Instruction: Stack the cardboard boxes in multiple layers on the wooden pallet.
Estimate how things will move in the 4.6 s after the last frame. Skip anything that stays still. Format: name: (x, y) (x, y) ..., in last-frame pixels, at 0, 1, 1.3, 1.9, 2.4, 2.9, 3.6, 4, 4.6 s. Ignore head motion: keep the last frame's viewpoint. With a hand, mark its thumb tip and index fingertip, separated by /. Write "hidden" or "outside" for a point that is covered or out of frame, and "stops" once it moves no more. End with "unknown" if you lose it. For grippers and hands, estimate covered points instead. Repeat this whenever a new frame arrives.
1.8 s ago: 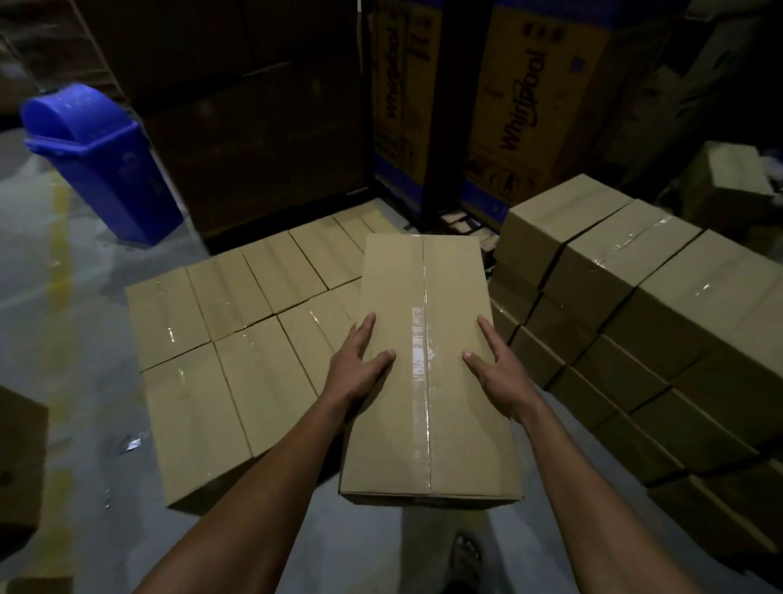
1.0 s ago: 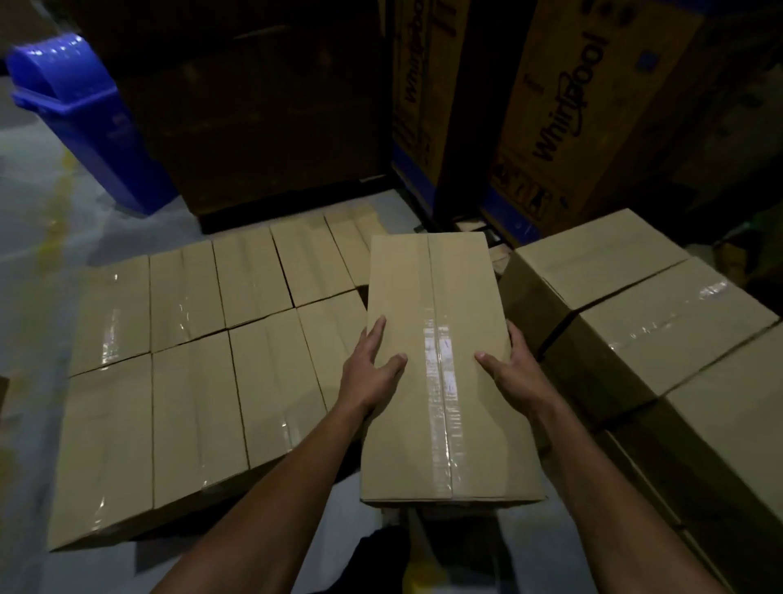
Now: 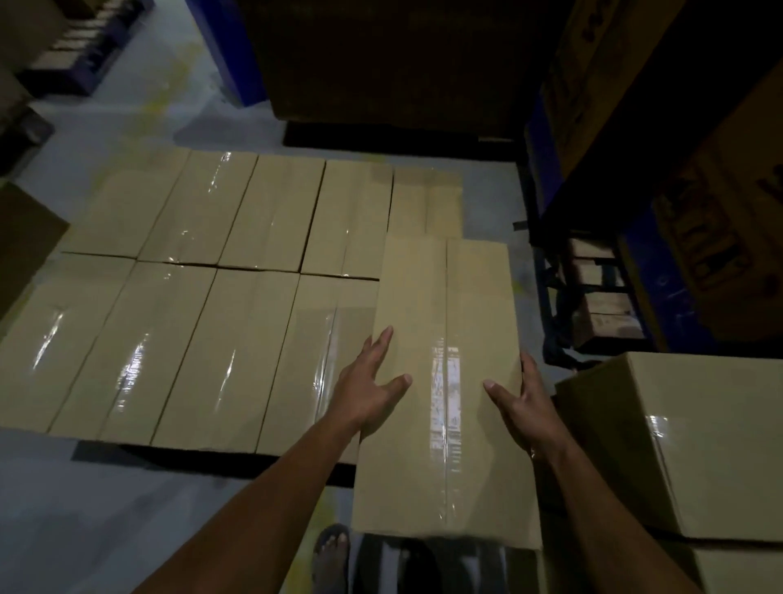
taped brown cardboard box: (448, 380) (418, 374) (419, 374) (418, 373) (418, 373) (418, 375) (408, 370) stops
left hand: (410, 374)/(387, 322) (393, 383)/(380, 348) (393, 417)/(378, 373) (364, 468)/(376, 414) (363, 466)/(375, 413) (353, 465)/(357, 443) (194, 486)/(189, 439) outside outside
right hand: (484, 381)/(509, 344) (443, 380)/(462, 358) (442, 386)/(464, 365) (437, 423)/(464, 399) (436, 423)/(464, 400) (419, 451)/(431, 439) (334, 441)/(347, 405) (52, 523)/(94, 470) outside

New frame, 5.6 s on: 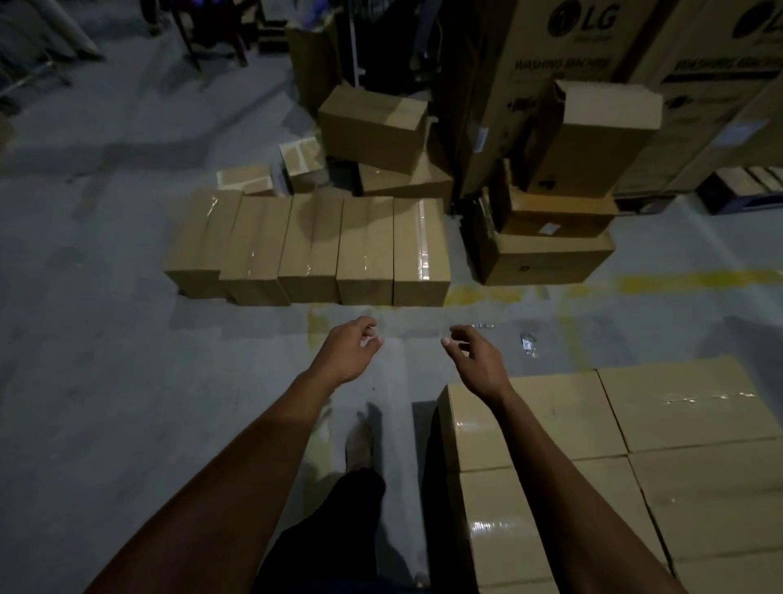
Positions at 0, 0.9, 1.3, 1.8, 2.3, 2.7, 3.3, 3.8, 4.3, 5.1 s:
taped brown cardboard box: (421, 241) (421, 241) (421, 241) (421, 241) (425, 244) (429, 238) (464, 181) (530, 197) (639, 276) (772, 349)
left hand: (379, 337)/(374, 323) (396, 196)/(391, 194) (405, 201)/(400, 199) (405, 242)/(398, 235) (417, 240)/(403, 224) (419, 233)/(405, 215) (451, 171)/(439, 147) (515, 184)/(513, 150) (630, 248)/(641, 215) (752, 317)/(763, 298)
right hand: (444, 339)/(451, 330) (427, 187)/(431, 191) (427, 197)/(431, 199) (424, 238)/(433, 234) (434, 240)/(448, 232) (443, 237)/(455, 227) (487, 182)/(505, 176) (559, 216)/(581, 209) (660, 316)/(703, 328) outside

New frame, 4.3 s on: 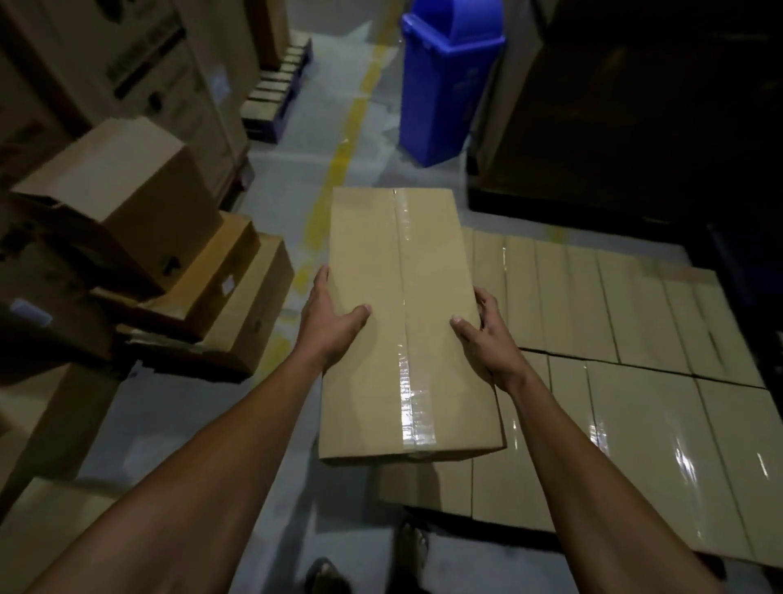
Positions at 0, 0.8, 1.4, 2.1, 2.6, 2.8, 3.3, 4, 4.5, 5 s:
taped brown cardboard box: (405, 315) (465, 232) (454, 242) stops
left hand: (371, 306)/(328, 265) (437, 224)/(420, 204) (430, 238)/(418, 222) (428, 265)/(415, 257) (424, 268)/(415, 258) (423, 266)/(414, 257) (424, 267)/(414, 257) (416, 288)/(408, 283) (356, 343)/(350, 341) (96, 513)/(110, 502)
right hand: (453, 321)/(470, 289) (499, 244)/(506, 228) (480, 252)/(498, 244) (489, 275)/(496, 268) (488, 278)/(495, 270) (487, 278)/(495, 269) (489, 279)/(497, 269) (495, 312)/(499, 306) (469, 331)/(469, 322) (282, 424)/(284, 417)

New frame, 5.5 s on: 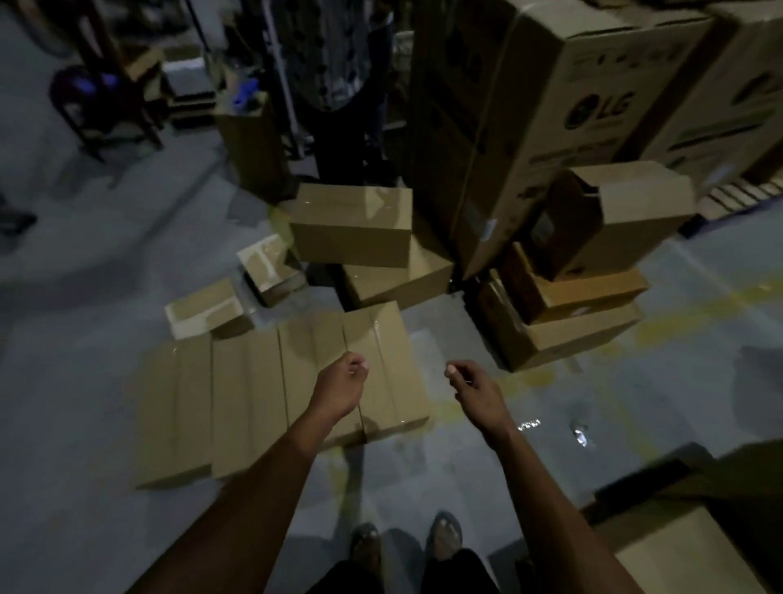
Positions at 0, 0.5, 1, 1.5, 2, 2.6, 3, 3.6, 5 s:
taped brown cardboard box: (385, 367) (385, 367) (385, 367) (385, 367) (391, 371) (424, 384) (518, 355) outside outside
left hand: (365, 364)/(366, 362) (339, 354)/(338, 352) (366, 381)/(360, 376) (372, 383)/(357, 370) (379, 375)/(357, 359) (410, 388)/(386, 362) (495, 359)/(467, 314) outside/(771, 415) outside
right hand: (450, 368)/(444, 368) (403, 351)/(400, 349) (393, 381)/(395, 373) (394, 375)/(400, 360) (405, 371)/(413, 353) (440, 387)/(453, 364) (541, 371)/(564, 349) outside outside

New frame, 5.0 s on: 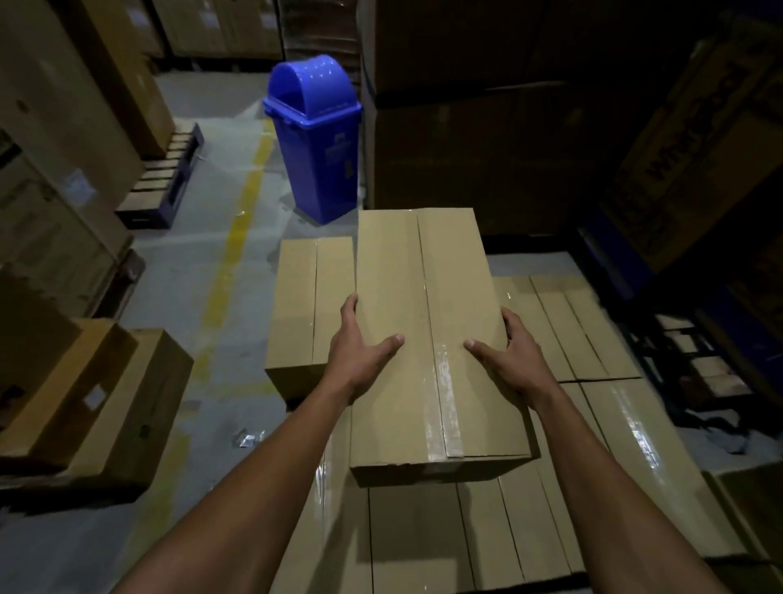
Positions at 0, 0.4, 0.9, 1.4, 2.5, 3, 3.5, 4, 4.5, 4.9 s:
taped brown cardboard box: (431, 328) (424, 315) (412, 296) (396, 303) (396, 297) (397, 295) stops
left hand: (402, 337)/(353, 292) (405, 313)/(363, 280) (396, 294)/(366, 275) (382, 321)/(363, 301) (364, 366)/(360, 331) (364, 366)/(360, 331) (366, 380)/(362, 345) (351, 408)/(331, 388) outside outside
right hand: (468, 344)/(491, 310) (453, 320)/(473, 291) (433, 304)/(444, 284) (426, 318)/(443, 306) (425, 325)/(440, 322) (426, 327)/(442, 322) (421, 363)/(429, 343) (417, 389)/(417, 378) (241, 587)/(243, 578) outside

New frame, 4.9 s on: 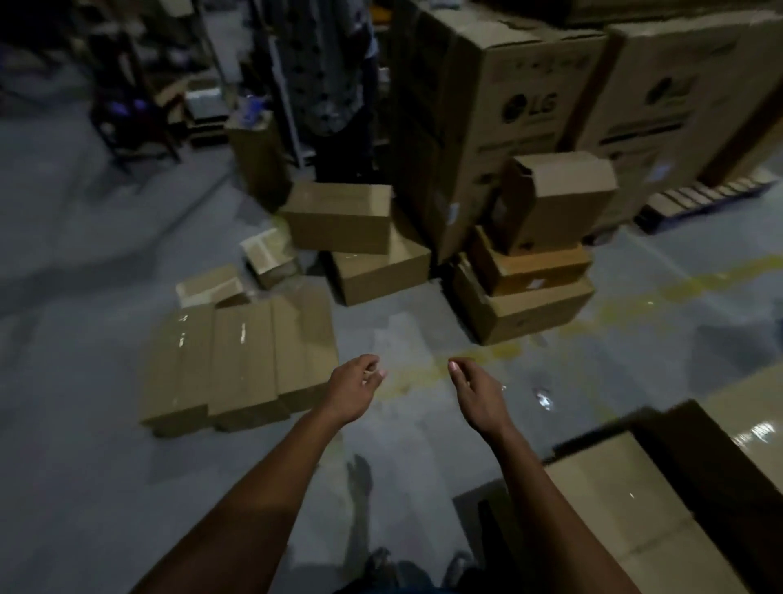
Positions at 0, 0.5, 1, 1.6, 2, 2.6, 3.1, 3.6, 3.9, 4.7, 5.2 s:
taped brown cardboard box: (305, 340) (305, 340) (305, 340) (305, 340) (305, 340) (313, 339) (314, 315) (342, 259) (403, 270) outside outside
left hand: (381, 371)/(378, 363) (252, 331)/(250, 330) (253, 301)/(254, 301) (282, 357)/(274, 350) (289, 347)/(272, 340) (294, 336)/(276, 324) (289, 314)/(271, 295) (307, 242)/(290, 209) (364, 244)/(359, 201) outside/(720, 499) outside
right hand: (452, 368)/(449, 367) (312, 305)/(311, 308) (286, 283)/(286, 285) (303, 348)/(312, 341) (312, 344)/(320, 332) (320, 333)/(328, 318) (323, 308)/(332, 290) (349, 246)/(372, 224) (415, 268)/(450, 249) outside outside

